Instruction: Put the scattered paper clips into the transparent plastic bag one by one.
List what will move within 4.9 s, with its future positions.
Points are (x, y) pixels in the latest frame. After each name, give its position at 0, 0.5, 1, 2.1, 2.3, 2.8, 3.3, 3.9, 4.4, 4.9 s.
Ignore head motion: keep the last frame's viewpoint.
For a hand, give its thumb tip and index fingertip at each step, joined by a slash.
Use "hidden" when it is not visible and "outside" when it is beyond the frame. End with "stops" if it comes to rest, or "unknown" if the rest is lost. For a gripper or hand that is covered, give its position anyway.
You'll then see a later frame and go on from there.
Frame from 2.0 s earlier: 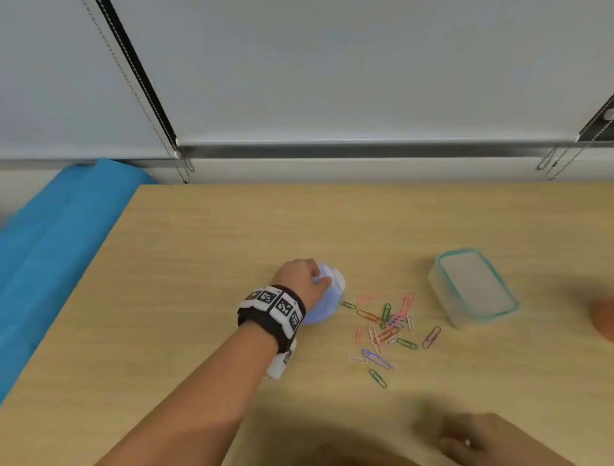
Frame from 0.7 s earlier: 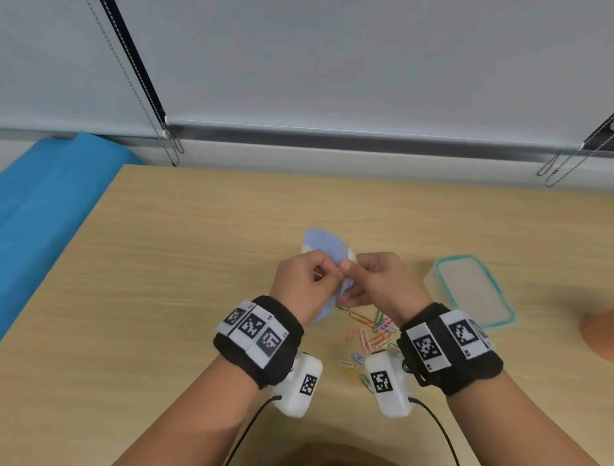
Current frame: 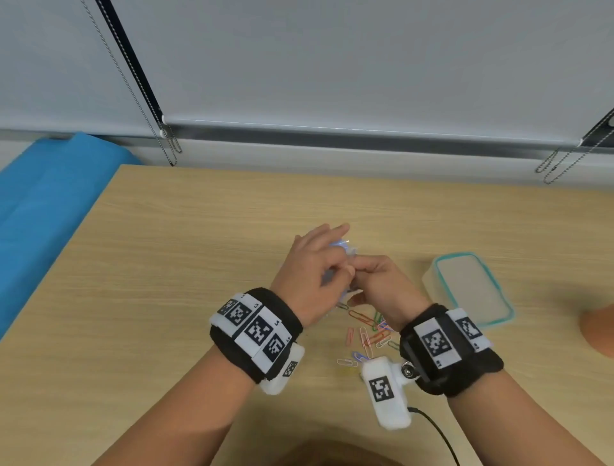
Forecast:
small blue transparent zip bag: (340, 267) (347, 302) (356, 305) (337, 313) (350, 314) (327, 290) (322, 296) (341, 304) (327, 295) (330, 300)
lavender paper clip: (360, 357) (360, 357) (360, 357) (367, 343) (367, 282) hidden hidden hidden hidden hidden
bunch of pink and orange paper clips: (363, 334) (363, 334) (363, 334) (363, 334) (363, 334) (363, 334) (363, 334) (363, 334) (355, 336) (370, 299)
left hand: (354, 268)/(346, 281) (353, 331)/(355, 254) (372, 348)/(354, 283) (352, 344)/(332, 292) (372, 345)/(343, 289) (351, 320)/(314, 265) (342, 327)/(308, 274) (363, 337)/(330, 280) (348, 329)/(316, 275) (353, 334)/(320, 277)
right hand: (344, 277)/(321, 274) (345, 294)/(331, 294) (340, 316)/(337, 299) (376, 348)/(376, 355) (366, 297)/(373, 300) (349, 333)/(365, 338) (357, 366)/(351, 358) (351, 276)/(346, 282) (365, 334)/(347, 335) (368, 296)/(368, 302)

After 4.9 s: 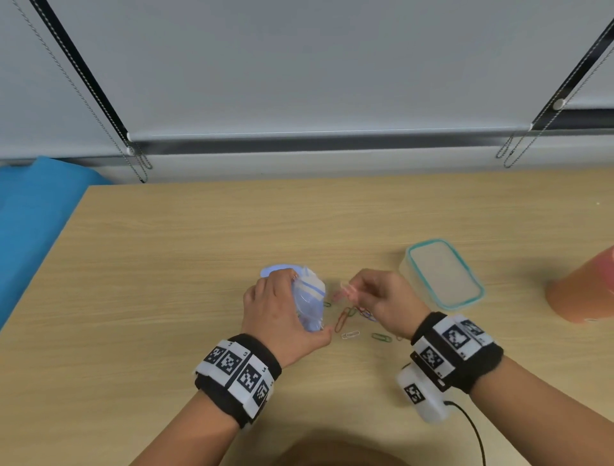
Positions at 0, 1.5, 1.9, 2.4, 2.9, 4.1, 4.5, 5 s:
small blue transparent zip bag: (309, 299) (309, 291) (311, 297) (334, 297) (327, 287) (295, 289) (292, 290) (314, 293)
bunch of red, white and green paper clips: (345, 322) hidden (347, 308) (347, 268) hidden hidden hidden hidden
pink paper clip: (343, 292) (343, 292) (343, 292) (343, 292) (343, 292) hidden hidden (314, 280)
left hand: (334, 329)/(297, 278) (336, 320)/(296, 265) (336, 326)/(298, 272) (364, 324)/(321, 264) (356, 315)/(312, 256) (318, 313)/(276, 264) (315, 316)/(273, 263) (338, 320)/(300, 263)
right hand: (346, 290)/(346, 297) (357, 331)/(351, 335) (350, 311)/(343, 310) (341, 260)/(343, 259) (337, 252)/(333, 265) (322, 298)/(322, 294) (321, 297)/(323, 294) (314, 279)/(313, 276)

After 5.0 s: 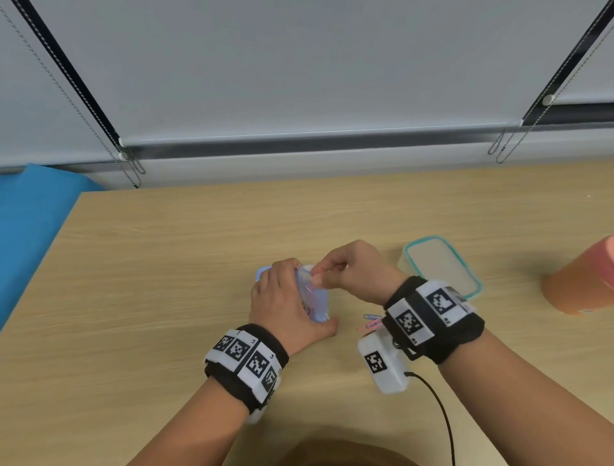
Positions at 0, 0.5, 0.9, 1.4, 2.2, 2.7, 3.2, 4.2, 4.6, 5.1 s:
small blue transparent zip bag: (314, 294) (322, 302) (324, 301) (331, 306) (346, 309) (345, 308) (340, 309) (340, 312) (339, 312) (329, 305)
bunch of pink and blue paper clips: (372, 322) (372, 322) (363, 322) (397, 320) (401, 332) (396, 333) (389, 337) (361, 325) (361, 325) (356, 321)
left hand: (338, 319)/(298, 264) (349, 331)/(308, 272) (350, 331)/(314, 273) (357, 338)/(323, 278) (369, 343)/(337, 279) (367, 341)/(335, 281) (363, 340)/(330, 279) (364, 344)/(329, 282) (364, 345)/(328, 283) (352, 335)/(319, 277)
right hand: (313, 279)/(312, 277) (393, 338)/(373, 313) (387, 344)/(385, 339) (404, 310)/(403, 314) (408, 323)/(380, 307) (391, 318)/(397, 316) (390, 330)/(392, 332) (389, 337)/(380, 324) (387, 337)/(379, 325) (367, 325)/(356, 311)

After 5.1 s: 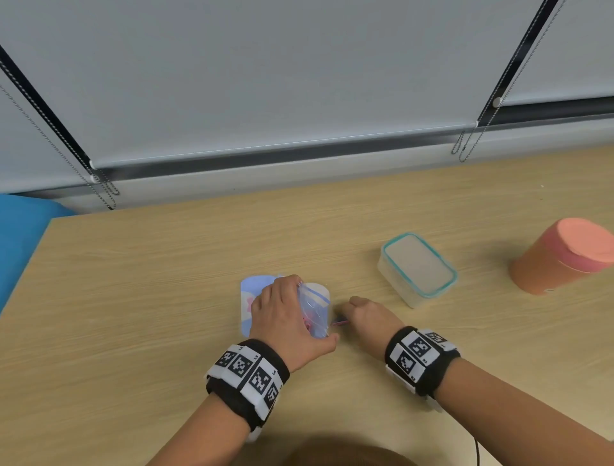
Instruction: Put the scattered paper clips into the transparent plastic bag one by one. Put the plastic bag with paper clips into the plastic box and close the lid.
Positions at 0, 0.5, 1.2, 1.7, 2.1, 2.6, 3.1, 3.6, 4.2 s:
small blue transparent zip bag: (314, 307) (308, 308) (307, 309) (323, 295) (315, 288) (277, 291) (303, 268) (317, 259) (326, 268)
bunch of pink and blue paper clips: (341, 320) (337, 319) (346, 313) (321, 259) hidden hidden hidden hidden hidden
left hand: (338, 334)/(302, 281) (332, 334)/(296, 282) (332, 336)/(295, 281) (354, 320)/(304, 267) (347, 316)/(297, 263) (318, 311)/(260, 265) (273, 263)/(278, 264) (295, 243)/(294, 254) (307, 245)/(306, 253)
right hand: (352, 323)/(341, 312) (338, 318)/(345, 312) (349, 316)/(352, 318) (318, 270)/(322, 269) (321, 273)/(315, 274) (302, 302)/(306, 299) (312, 252)/(316, 252) (338, 238)/(337, 242) (318, 244)/(319, 247)

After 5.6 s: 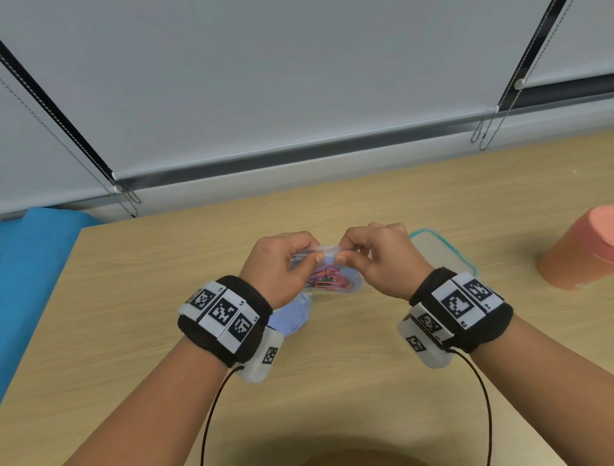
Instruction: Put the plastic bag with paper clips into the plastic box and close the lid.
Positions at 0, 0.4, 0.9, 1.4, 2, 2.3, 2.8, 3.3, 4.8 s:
small blue transparent zip bag: (329, 272) (339, 291) (356, 308) (361, 284) (331, 281) stops
blue cartoon-print plastic bags: (291, 314) (291, 314) (291, 314) (291, 314) (291, 314) (291, 314) (291, 314) (291, 314) (320, 287)
clear plastic box: (441, 258) (441, 258) (441, 258) (419, 277) (378, 369) (365, 366) (357, 337) (359, 329) (364, 339)
teal-rimmed box lid: (442, 253) (442, 253) (442, 253) (424, 271) (378, 365) (365, 362) (356, 332) (358, 323) (392, 276)
left hand: (320, 253)/(318, 258) (333, 272)/(311, 284) (328, 293)/(320, 304) (354, 273)/(347, 260) (358, 358)/(345, 343) (343, 357)/(337, 343) (335, 330)/(325, 325) (328, 314)/(312, 324) (300, 266)/(294, 274)
right hand: (334, 253)/(343, 257) (339, 272)/(359, 280) (365, 300)/(386, 297) (427, 276)/(438, 253) (377, 347)/(381, 342) (361, 342)/(360, 317) (387, 345)/(390, 327) (383, 326)/(391, 308) (359, 274)/(353, 249)

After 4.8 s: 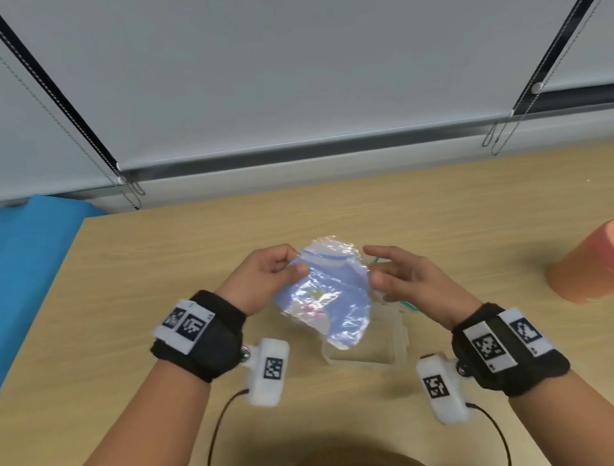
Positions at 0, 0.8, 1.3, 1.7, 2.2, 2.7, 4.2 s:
blue cartoon-print plastic bags: (326, 292) (366, 356) (365, 352) (372, 343) (370, 342) (370, 348) (366, 332)
teal-rimmed box lid: (405, 303) (405, 303) (405, 303) (402, 276) (431, 265) (382, 345) (369, 330)
left hand: (305, 268)/(299, 276) (346, 328)/(337, 328) (349, 339)/(351, 336) (348, 334)/(353, 323) (326, 328)/(356, 321) (344, 328)/(354, 321) (335, 309)/(323, 327)
right hand: (367, 279)/(360, 253) (384, 340)/(378, 329) (372, 325)/(361, 323) (393, 311)/(404, 284) (460, 270)/(461, 269) (393, 330)/(376, 303) (392, 317)/(404, 343)

